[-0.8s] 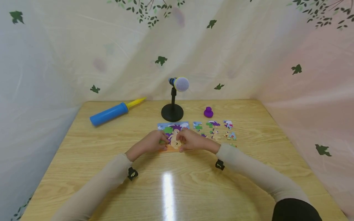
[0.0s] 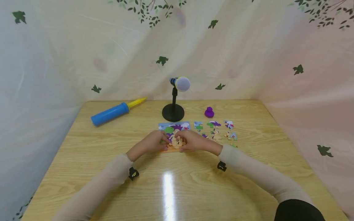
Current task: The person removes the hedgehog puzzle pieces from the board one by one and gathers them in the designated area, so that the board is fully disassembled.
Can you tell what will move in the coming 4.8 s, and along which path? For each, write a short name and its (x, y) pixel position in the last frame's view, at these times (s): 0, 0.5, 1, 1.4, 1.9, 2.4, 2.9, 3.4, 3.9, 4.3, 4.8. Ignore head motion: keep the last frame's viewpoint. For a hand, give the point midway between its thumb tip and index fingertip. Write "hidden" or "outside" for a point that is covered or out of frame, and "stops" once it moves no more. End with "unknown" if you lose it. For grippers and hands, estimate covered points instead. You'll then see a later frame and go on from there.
tan hedgehog belly puzzle piece: (178, 142) (179, 143) (180, 142) (194, 141) (215, 146) (218, 149) (219, 149) hidden hidden hidden hidden
left hand: (170, 146) (170, 146) (170, 146) (170, 146) (170, 146) (170, 146) (170, 146) (170, 146) (165, 143) (164, 142) (162, 144)
right hand: (178, 144) (179, 145) (181, 143) (196, 140) (219, 145) (221, 150) (221, 149) (201, 144) (173, 144) (168, 144) (166, 145)

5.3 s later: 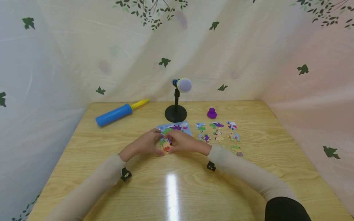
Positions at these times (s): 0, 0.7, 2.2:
green and orange corner puzzle piece with red spot: (166, 145) (176, 141) (205, 151)
right hand: (167, 145) (178, 139) (205, 152)

